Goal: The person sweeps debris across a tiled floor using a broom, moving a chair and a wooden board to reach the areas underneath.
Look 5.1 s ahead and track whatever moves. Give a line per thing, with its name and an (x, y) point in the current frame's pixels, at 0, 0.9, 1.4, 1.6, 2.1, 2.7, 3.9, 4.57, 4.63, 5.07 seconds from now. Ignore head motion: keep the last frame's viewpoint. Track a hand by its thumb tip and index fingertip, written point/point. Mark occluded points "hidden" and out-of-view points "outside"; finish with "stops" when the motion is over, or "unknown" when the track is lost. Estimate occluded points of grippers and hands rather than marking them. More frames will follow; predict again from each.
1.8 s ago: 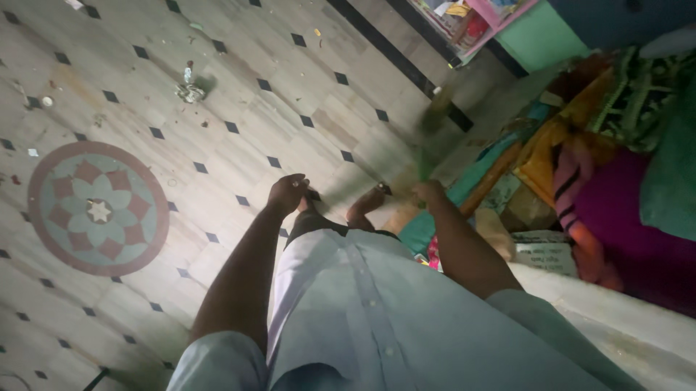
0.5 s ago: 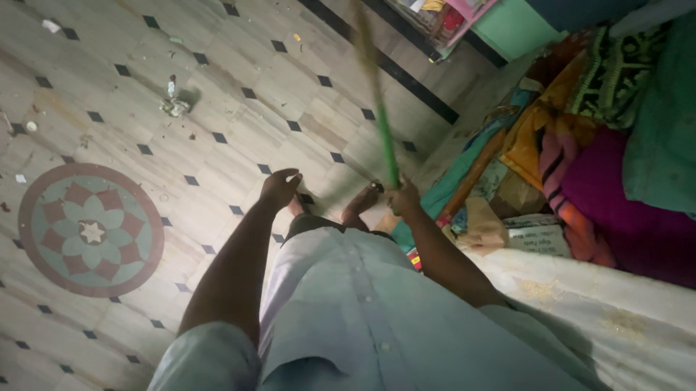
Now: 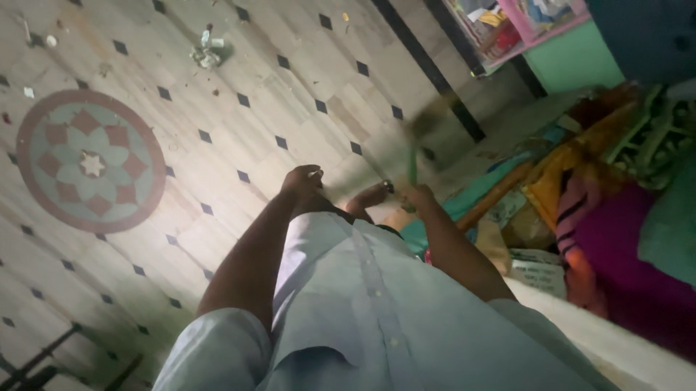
grass broom with green handle: (413, 147) (229, 43) (267, 59) (283, 64) (280, 64) (275, 65) (328, 45) (375, 43) (372, 33) outside
left hand: (322, 173)/(320, 170) (210, 159)/(217, 159) (189, 151)/(186, 151) (186, 157)/(185, 157) (218, 93)/(214, 89) (225, 89)/(225, 88) (184, 66)/(174, 59) outside outside unknown
right hand: (400, 189)/(402, 189) (277, 133)/(266, 100) (282, 131)/(286, 113) (291, 128)/(301, 118) (286, 126)/(296, 120) (281, 126)/(291, 120) (360, 119)/(369, 107) (436, 105)/(442, 104) (437, 95)/(444, 93) (470, 13)/(477, 19)

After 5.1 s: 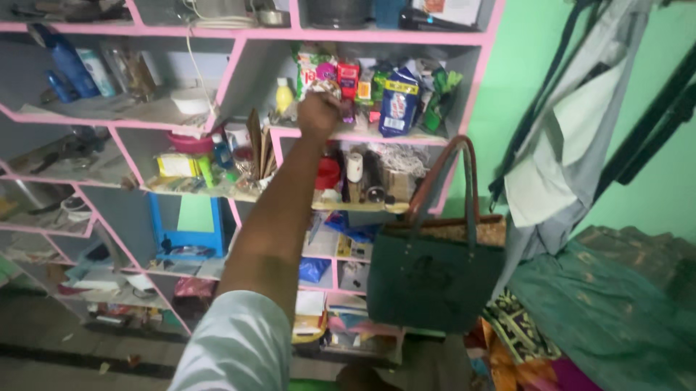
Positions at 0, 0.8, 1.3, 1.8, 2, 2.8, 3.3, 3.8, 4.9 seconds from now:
grass broom with green handle: (277, 386) outside outside outside outside outside outside outside outside
left hand: (332, 108)/(335, 104) outside outside outside outside outside outside outside outside
right hand: (343, 377)/(350, 373) outside outside outside outside outside outside outside outside

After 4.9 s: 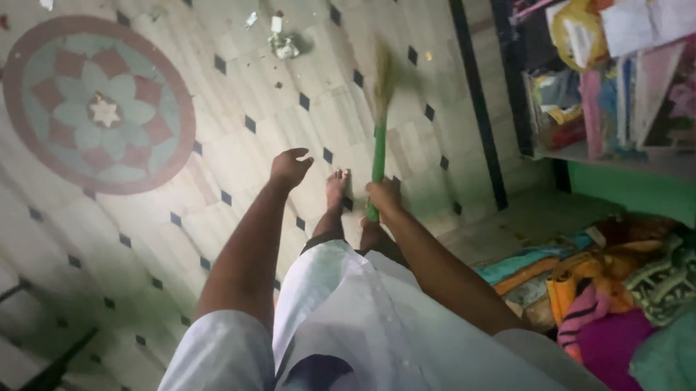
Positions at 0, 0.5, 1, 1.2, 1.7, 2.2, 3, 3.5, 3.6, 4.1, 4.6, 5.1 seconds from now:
grass broom with green handle: (381, 122) (293, 66) (460, 98) (459, 110) (490, 44) (492, 28) (516, 109) outside outside outside outside outside
left hand: (310, 160)/(303, 151) (269, 176)/(250, 161) (300, 158)/(275, 141) (338, 137)/(314, 117) (421, 87)/(399, 64) (430, 90)/(409, 74) (395, 71)/(373, 63) outside outside outside outside outside
right hand: (366, 185)/(366, 183) (332, 142)/(330, 124) (460, 173)/(464, 157) (452, 160)/(452, 161) (491, 127)/(496, 107) (491, 93)/(487, 86) (497, 118)/(496, 115) outside outside outside outside outside

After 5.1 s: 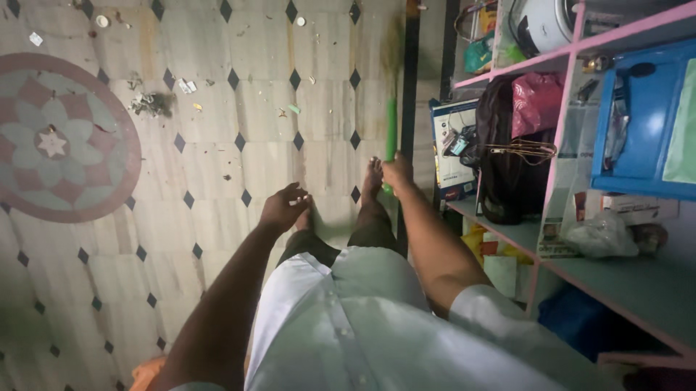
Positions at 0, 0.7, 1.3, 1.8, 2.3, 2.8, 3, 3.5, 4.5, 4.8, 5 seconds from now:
grass broom with green handle: (391, 102) (391, 184) (396, 184) (404, 158) (401, 100) outside (469, 14) (366, 12) (316, 16) (376, 80) (367, 132)
left hand: (308, 200)/(304, 193) (322, 198)/(321, 188) (312, 189)/(310, 179) (289, 174)/(285, 165) (299, 144)/(291, 134) (377, 56)/(369, 47) (363, 65)/(351, 57) (337, 97)/(324, 90) (277, 172)/(269, 167) (285, 176)/(278, 171) (287, 196)/(279, 193)
right hand: (381, 164)/(386, 158) (372, 255)/(381, 246) (377, 221)/(380, 220) (378, 201)/(383, 197) (377, 123)/(380, 123) (437, 78)/(446, 66) (453, 79)/(456, 80) (403, 81)/(404, 65) (372, 85)/(368, 63) (378, 145)/(377, 138) (369, 160)/(371, 162)

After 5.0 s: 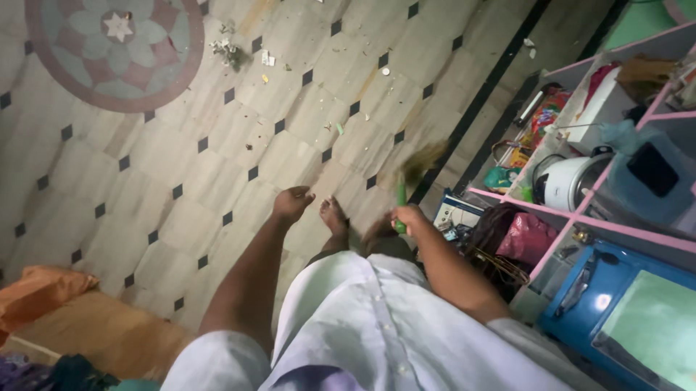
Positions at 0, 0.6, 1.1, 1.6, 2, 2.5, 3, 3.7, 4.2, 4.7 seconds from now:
grass broom with green handle: (401, 185) (395, 114) (357, 141) (428, 94) (436, 154) (403, 34) (424, 104) (390, 139) (363, 89) (376, 190)
left hand: (313, 195)/(306, 188) (299, 194)/(295, 188) (308, 196)/(301, 190) (288, 182)/(286, 177) (304, 182)/(299, 178) (350, 148)/(342, 146) (376, 134)/(365, 133) (338, 193)/(330, 192) (325, 233)/(316, 230) (324, 259)/(313, 255)
right hand: (390, 206)/(390, 208) (386, 181)/(386, 172) (368, 173)/(368, 171) (430, 163)/(435, 156) (443, 170)/(444, 173) (435, 107)/(434, 100) (423, 116)/(425, 118) (480, 110)/(461, 104) (421, 104)/(426, 97) (450, 167)/(430, 160)

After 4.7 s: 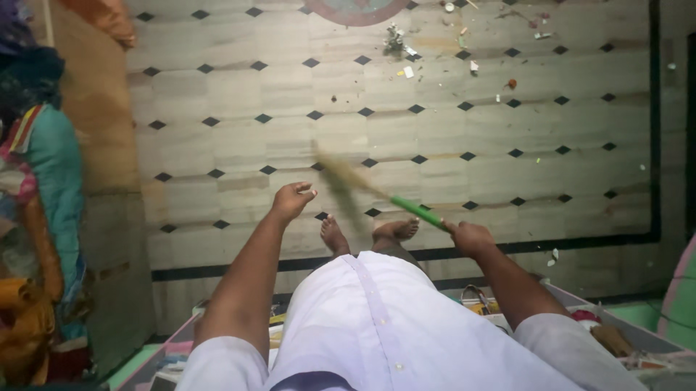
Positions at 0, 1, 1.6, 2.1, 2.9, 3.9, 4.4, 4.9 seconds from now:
grass broom with green handle: (393, 199) (330, 213) (360, 101) (367, 183) (362, 142) (409, 141) outside (409, 179)
left hand: (315, 193)/(309, 184) (292, 211)/(286, 202) (279, 201)/(273, 193) (284, 189)/(277, 180) (314, 152)/(308, 142) (295, 117)/(290, 107) (296, 83)/(293, 73) (305, 119)/(304, 112)
right hand: (454, 237)/(446, 220) (388, 234)/(381, 222) (392, 154)/(398, 154) (405, 188)/(408, 188) (411, 142)/(406, 143) (473, 131)/(456, 134) (460, 107)/(470, 86) (397, 182)/(400, 183)

